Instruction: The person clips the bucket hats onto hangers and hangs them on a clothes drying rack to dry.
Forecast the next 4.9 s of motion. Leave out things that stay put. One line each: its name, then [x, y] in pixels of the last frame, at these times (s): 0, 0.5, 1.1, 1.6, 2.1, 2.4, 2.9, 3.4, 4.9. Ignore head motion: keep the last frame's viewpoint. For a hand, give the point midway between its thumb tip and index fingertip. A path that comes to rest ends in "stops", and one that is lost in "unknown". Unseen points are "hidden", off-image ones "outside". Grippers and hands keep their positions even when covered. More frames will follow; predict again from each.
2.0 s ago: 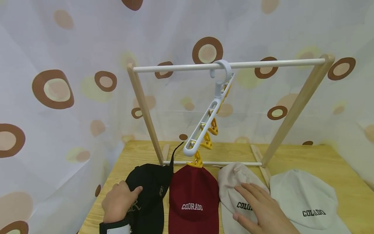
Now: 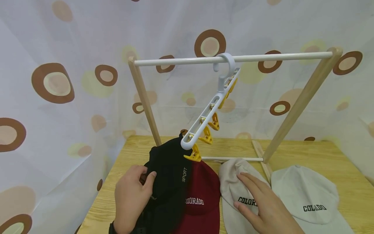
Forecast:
black baseball cap: [167, 185] [175, 185] [176, 186] [176, 187] [178, 190] [178, 191] [177, 192] [178, 188] [181, 174]
white hanger with yellow clips: [217, 100] [217, 100] [217, 100] [217, 100] [217, 100] [218, 99] [217, 98] [216, 97] [201, 95]
left hand: [158, 171] [168, 172] [168, 173] [169, 173] [173, 173] [176, 174] [175, 173] [175, 174] [180, 163]
right hand: [237, 186] [229, 186] [211, 178] [202, 159] [195, 153] [192, 150] [188, 146] [180, 144] [176, 149]

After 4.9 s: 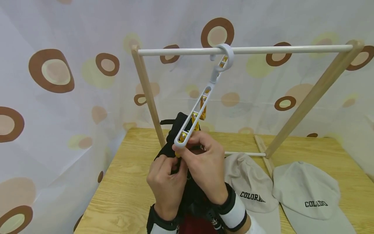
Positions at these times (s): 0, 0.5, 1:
white hanger with yellow clips: [209, 89] [205, 89] [200, 88]

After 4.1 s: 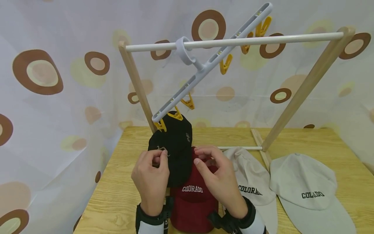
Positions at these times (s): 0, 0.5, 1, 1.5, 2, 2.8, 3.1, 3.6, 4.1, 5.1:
dark red Colorado cap: [193, 189] [193, 189] [193, 189] [193, 189] [193, 189] [204, 189] [205, 190] [204, 188] [212, 181] [213, 176]
left hand: [169, 151] [179, 152] [196, 157] [202, 159] [203, 162] [199, 167] [199, 170] [198, 170] [202, 165] [196, 159]
right hand: [200, 156] [209, 157] [225, 158] [232, 158] [240, 155] [239, 155] [238, 156] [234, 156] [235, 157] [237, 159]

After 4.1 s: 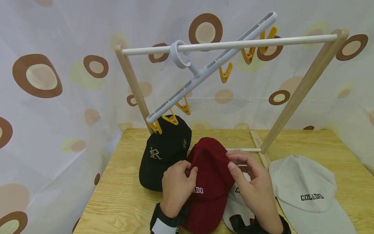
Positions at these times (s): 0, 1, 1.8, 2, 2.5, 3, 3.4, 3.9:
dark red Colorado cap: [206, 184] [206, 179] [204, 177] stops
left hand: [200, 167] [194, 161] [191, 160] stops
right hand: [232, 159] [234, 161] [228, 156] [228, 150] [220, 135] [207, 125] [197, 118] [194, 109]

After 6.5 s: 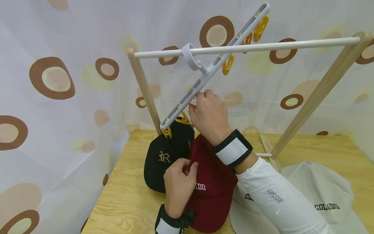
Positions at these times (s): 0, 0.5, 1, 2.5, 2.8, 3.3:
dark red Colorado cap: [212, 181] [212, 181] [215, 168] [212, 152] [212, 149] [210, 147]
left hand: [199, 161] [200, 161] [205, 149] [200, 129] [198, 129] [195, 130]
right hand: [199, 103] [196, 106] [194, 111] [193, 112] stops

